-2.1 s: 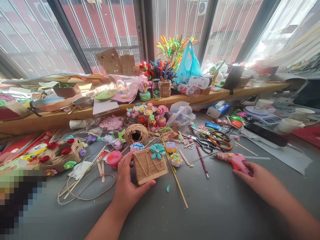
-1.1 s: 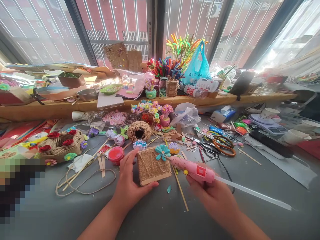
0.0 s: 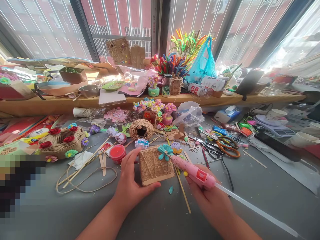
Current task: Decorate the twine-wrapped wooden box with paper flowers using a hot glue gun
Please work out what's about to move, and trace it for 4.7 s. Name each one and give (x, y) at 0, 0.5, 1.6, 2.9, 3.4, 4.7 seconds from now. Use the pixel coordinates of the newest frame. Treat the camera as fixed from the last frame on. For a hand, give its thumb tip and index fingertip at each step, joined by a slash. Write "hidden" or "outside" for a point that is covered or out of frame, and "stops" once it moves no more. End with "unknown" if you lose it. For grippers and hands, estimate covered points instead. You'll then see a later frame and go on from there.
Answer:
twine-wrapped wooden box with paper flowers: (157, 165) (157, 165) (157, 165) (159, 162) (159, 158) (158, 157)
pink hot glue gun: (197, 175) (196, 174) (198, 175) (247, 166) (251, 170) (251, 170)
left hand: (158, 182)/(140, 149) (159, 182)/(140, 149) (159, 182)/(140, 149) (160, 179)/(142, 147) (159, 173)/(143, 144) (160, 173)/(144, 143)
right hand: (189, 177)/(183, 170) (188, 177)/(182, 167) (189, 177)/(183, 169) (249, 170)/(251, 175) (185, 197)/(177, 193) (181, 207)/(177, 211)

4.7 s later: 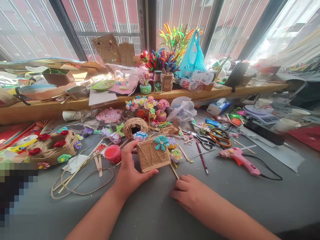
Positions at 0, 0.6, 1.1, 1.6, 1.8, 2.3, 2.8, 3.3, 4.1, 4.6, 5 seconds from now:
twine-wrapped wooden box with paper flowers: (153, 154) (152, 156) (152, 156) (151, 156) (151, 157) (151, 156) (151, 156) (151, 157) (155, 157) (165, 165) (166, 168)
small teal paper petal: hidden (166, 158) (164, 148) (162, 148) (162, 148) (162, 149) (162, 148) (163, 148) hidden hidden hidden
left hand: (156, 169)/(138, 142) (157, 169)/(138, 145) (157, 169)/(138, 146) (157, 168)/(138, 145) (158, 168)/(139, 145) (158, 168)/(138, 145) (157, 167)/(139, 145) (157, 168)/(138, 146) (154, 170)/(141, 150) (147, 187)/(154, 194) unknown
right hand: (178, 199)/(174, 202) (171, 164)/(167, 168) (166, 153)/(164, 160) (164, 153)/(161, 156) (164, 155)/(160, 154) (164, 155)/(159, 156) (164, 154)/(159, 152) (164, 155)/(160, 149) (180, 156)/(175, 155) (189, 183)/(180, 168) (191, 183)/(179, 173)

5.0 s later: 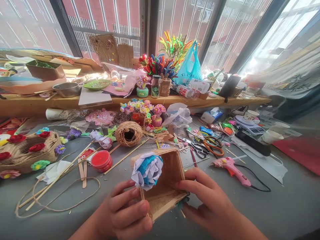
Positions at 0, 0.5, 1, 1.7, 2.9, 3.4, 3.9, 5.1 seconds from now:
twine-wrapped wooden box with paper flowers: (160, 181) (159, 180) (162, 184) (159, 157) (134, 130) (139, 142) hidden (135, 152)
right hand: (187, 198)/(175, 188) (183, 198)/(170, 187) (188, 181)/(180, 169) (174, 156)/(172, 158) (166, 178)/(162, 180) (166, 187)/(160, 186) (198, 146)/(194, 143) (152, 165)/(151, 151)

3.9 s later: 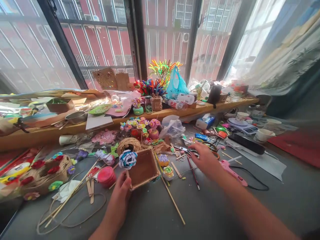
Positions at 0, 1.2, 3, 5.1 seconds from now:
twine-wrapped wooden box with paper flowers: hidden (134, 165) (133, 167) (124, 170)
large scissors with orange-brown handles: (206, 150) (206, 150) (208, 136) (171, 171)
right hand: (190, 153)/(187, 150) (149, 174)/(147, 161) (216, 145)/(209, 138) (179, 184)/(185, 180)

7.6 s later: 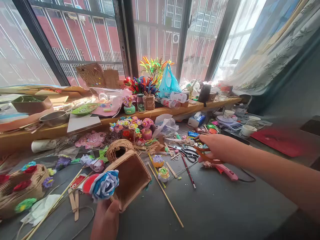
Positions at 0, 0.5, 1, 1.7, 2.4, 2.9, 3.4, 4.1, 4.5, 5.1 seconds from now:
twine-wrapped wooden box with paper flowers: (127, 179) (131, 176) (134, 174) (129, 174) (130, 174) (134, 186) (134, 182) (133, 186) stops
right hand: (200, 160)/(204, 148) (195, 145)/(194, 141) (193, 147)/(192, 145) (144, 181)/(140, 165) (143, 182)/(142, 164) (172, 191)/(166, 188) (169, 206)/(170, 212) (169, 206)/(167, 209) (172, 206)/(168, 205) (139, 175)/(139, 176)

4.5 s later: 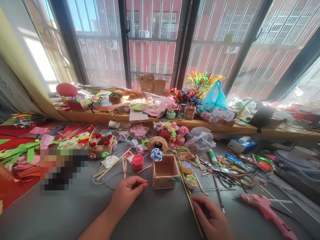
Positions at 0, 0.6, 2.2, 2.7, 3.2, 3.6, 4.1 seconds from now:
left hand: (146, 184)/(147, 185) (155, 185)/(158, 173) (145, 172)/(148, 175) (178, 234)/(178, 226) (162, 212)/(153, 214) (144, 180)/(143, 192) (139, 187)/(138, 188)
right hand: (194, 206)/(190, 204) (170, 167)/(170, 168) unknown

